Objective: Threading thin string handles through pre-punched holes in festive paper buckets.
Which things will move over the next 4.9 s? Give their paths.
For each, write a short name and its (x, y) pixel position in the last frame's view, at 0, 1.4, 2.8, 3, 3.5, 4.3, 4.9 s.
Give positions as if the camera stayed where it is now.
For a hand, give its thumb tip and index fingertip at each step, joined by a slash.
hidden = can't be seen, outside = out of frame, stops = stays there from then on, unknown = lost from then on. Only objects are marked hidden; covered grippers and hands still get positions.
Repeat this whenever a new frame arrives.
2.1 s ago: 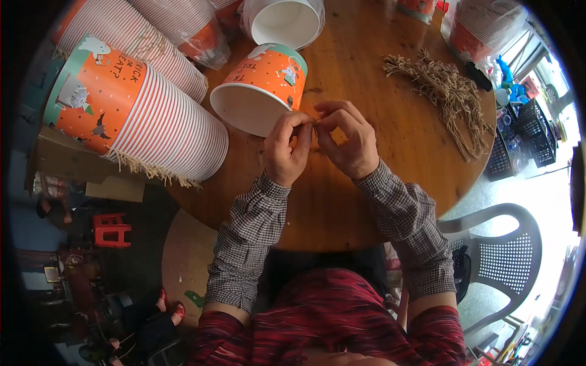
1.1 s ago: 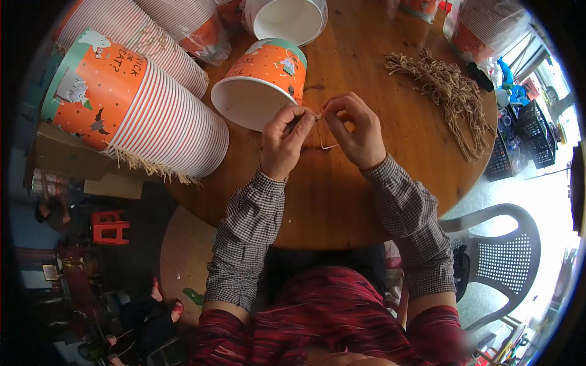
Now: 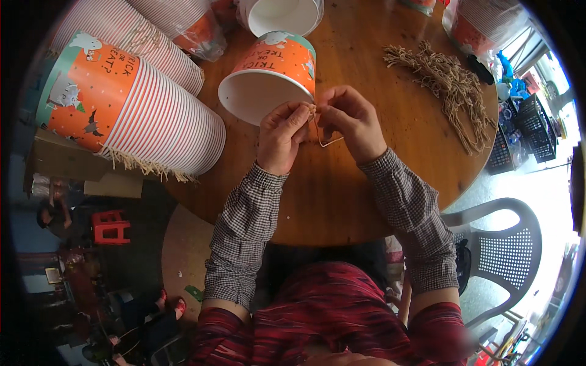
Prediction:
orange Halloween paper bucket: (269, 78) (262, 79) (279, 74) (282, 74) (278, 75) (272, 74) (277, 70)
thin tan string handle: (319, 133) (317, 134) (325, 131) (326, 132) (331, 130) (326, 127) (321, 149)
left hand: (303, 108)/(310, 107) (315, 111)/(316, 110) (322, 115)/(324, 114) (323, 116)/(324, 117) (330, 118)/(328, 116) (322, 109)/(327, 110) (321, 104)/(324, 104)
right hand: (325, 109)/(322, 104) (327, 109)/(326, 114) (338, 111)/(340, 114) (343, 112)/(343, 116) (344, 107)/(343, 109) (329, 138)/(333, 137) (328, 202)/(331, 200)

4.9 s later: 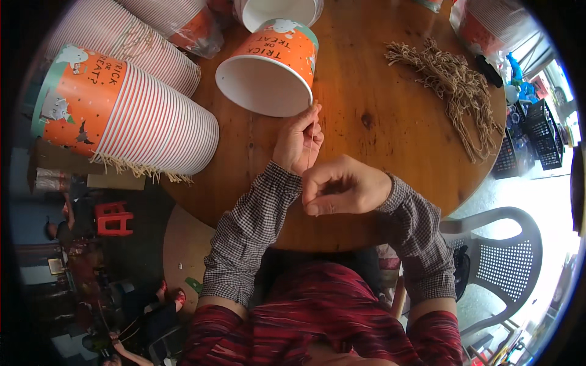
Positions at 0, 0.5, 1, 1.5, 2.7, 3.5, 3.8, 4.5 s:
orange Halloween paper bucket: (268, 69) (289, 71) (375, 167) (371, 171) (359, 141) (372, 140) (370, 140) (387, 151)
thin tan string handle: (309, 154) (291, 190) (302, 289) (306, 273) (354, 251) (320, 254) (327, 267) (370, 244)
left hand: (314, 105)/(318, 105) (280, 114)/(285, 116) (288, 184)/(295, 177) (317, 191)/(325, 174) (340, 182)/(346, 167) (352, 172)/(350, 172) (346, 166)/(349, 168) (349, 168)/(339, 164)
right hand: (311, 213)/(315, 210) (306, 260)/(306, 259) (314, 339)/(308, 335) (318, 340)/(308, 334) (360, 300)/(352, 293) (326, 334)/(310, 324) (345, 341)/(328, 334) (388, 316)/(383, 293)

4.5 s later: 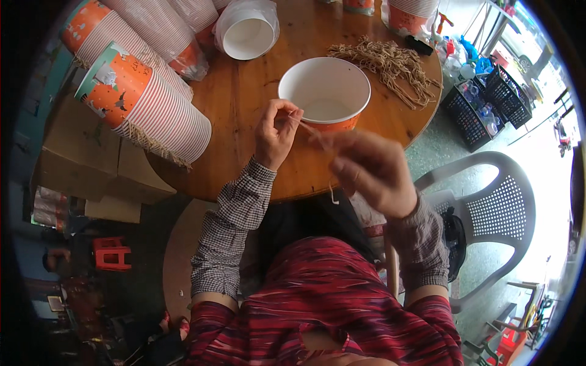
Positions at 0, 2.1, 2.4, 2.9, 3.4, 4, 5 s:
orange Halloween paper bucket: (325, 97) (308, 105) (291, 112) (277, 115) stops
thin tan string handle: (320, 141) (300, 79) (305, 84) (289, 134) (303, 139) (300, 161) (305, 158)
left hand: (302, 113)/(294, 110) (255, 115)/(255, 112) (234, 108)/(235, 103) (292, 158)/(312, 158) (318, 193)/(306, 197) (288, 197)/(291, 201) (319, 192)/(314, 190)
right hand: (338, 160)/(324, 137) (350, 47)/(354, 46) (390, 68)/(395, 68) (333, 112)/(327, 120) (337, 180)/(332, 168) (320, 208)/(324, 204) (332, 192)/(332, 188)

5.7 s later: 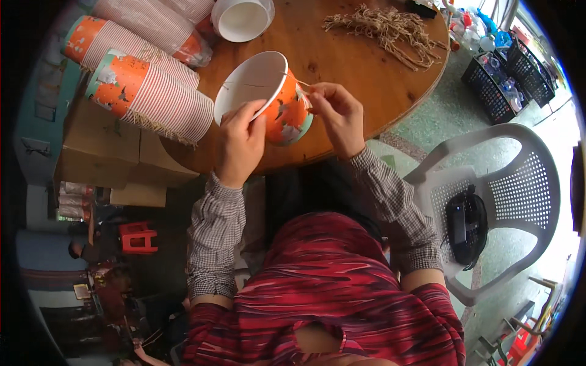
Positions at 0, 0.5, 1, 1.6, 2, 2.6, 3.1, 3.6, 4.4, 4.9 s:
orange Halloween paper bucket: (266, 97) (252, 126) (253, 125) (265, 112) (259, 111) stops
thin tan string handle: (284, 84) (260, 122) (261, 124) (301, 119) (265, 109) (267, 111) (264, 101) (265, 101) (264, 101) (266, 91)
left hand: (264, 115)/(263, 102) (243, 161)/(242, 149) (254, 160)/(253, 146) (272, 144)/(270, 138) (270, 135)/(267, 133) (253, 108)/(251, 106) (258, 111)/(248, 98) (260, 110)/(251, 100) (261, 111)/(260, 105) (259, 112)/(264, 111)
right hand: (315, 94)/(316, 93) (282, 145)/(287, 142) (284, 144)/(289, 140) (306, 127)/(305, 116) (263, 101)/(260, 95) (261, 115)/(260, 109) (258, 100)/(256, 99) (259, 96)/(257, 90) (252, 93)/(265, 96) (274, 73)/(276, 63)

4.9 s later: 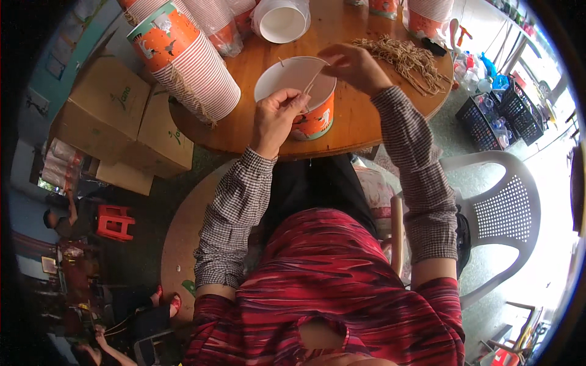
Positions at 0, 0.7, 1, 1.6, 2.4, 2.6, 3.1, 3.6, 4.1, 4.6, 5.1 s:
orange Halloween paper bucket: (299, 97) (299, 98) (299, 98) (304, 99) (314, 98) (313, 99) (312, 99) (309, 99) (304, 100) (305, 100) (298, 99)
left hand: (305, 95)/(306, 97) (306, 94)/(309, 95) (302, 98)/(302, 98) (302, 99)/(310, 101) (300, 96)/(305, 98) (298, 95)/(300, 97) (303, 105)/(300, 99) (295, 101)/(301, 104) (292, 97)/(302, 100) (301, 103)/(305, 104) (307, 113)/(308, 113)
right hand: (322, 68)/(323, 61) (315, 86)/(312, 84) (323, 72)/(323, 72) (314, 102)/(310, 94) (311, 103)/(314, 105) (313, 105)/(316, 104) (313, 105)/(314, 104) (314, 107)/(314, 103) (313, 102)/(310, 92) (316, 97)/(313, 93) (319, 97)/(316, 91)

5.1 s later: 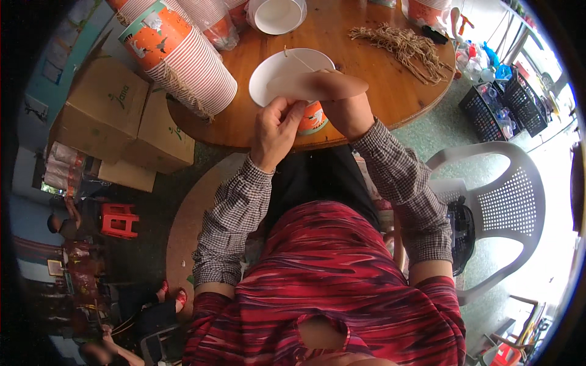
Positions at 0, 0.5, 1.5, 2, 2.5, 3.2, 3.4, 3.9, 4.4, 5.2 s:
orange Halloween paper bucket: (294, 90) (297, 87) (309, 84) (292, 82) (294, 83) (281, 57) (271, 44) (162, 3) (166, 35) (149, 43)
thin tan string handle: (303, 62) (299, 82) (334, 68) (328, 88) (325, 73) (282, 46) (266, 36) (210, 44) (165, 56) hidden
left hand: (303, 103)/(305, 104) (290, 93)/(288, 86) (300, 98)/(296, 99) (305, 94)/(304, 90) (308, 95)/(305, 91) (260, 56)/(258, 49) (242, 47)/(237, 38) (259, 118)/(257, 114) (261, 119)/(258, 115) (258, 114)/(259, 110)
right hand: (315, 87)/(312, 80) (311, 76)/(312, 74) (357, 51)/(364, 45) (330, 107)/(332, 101) (339, 88)/(338, 78) (313, 86)/(310, 83) (301, 57)/(300, 60) outside (139, 13)/(145, 6) (293, 5)/(293, 7)

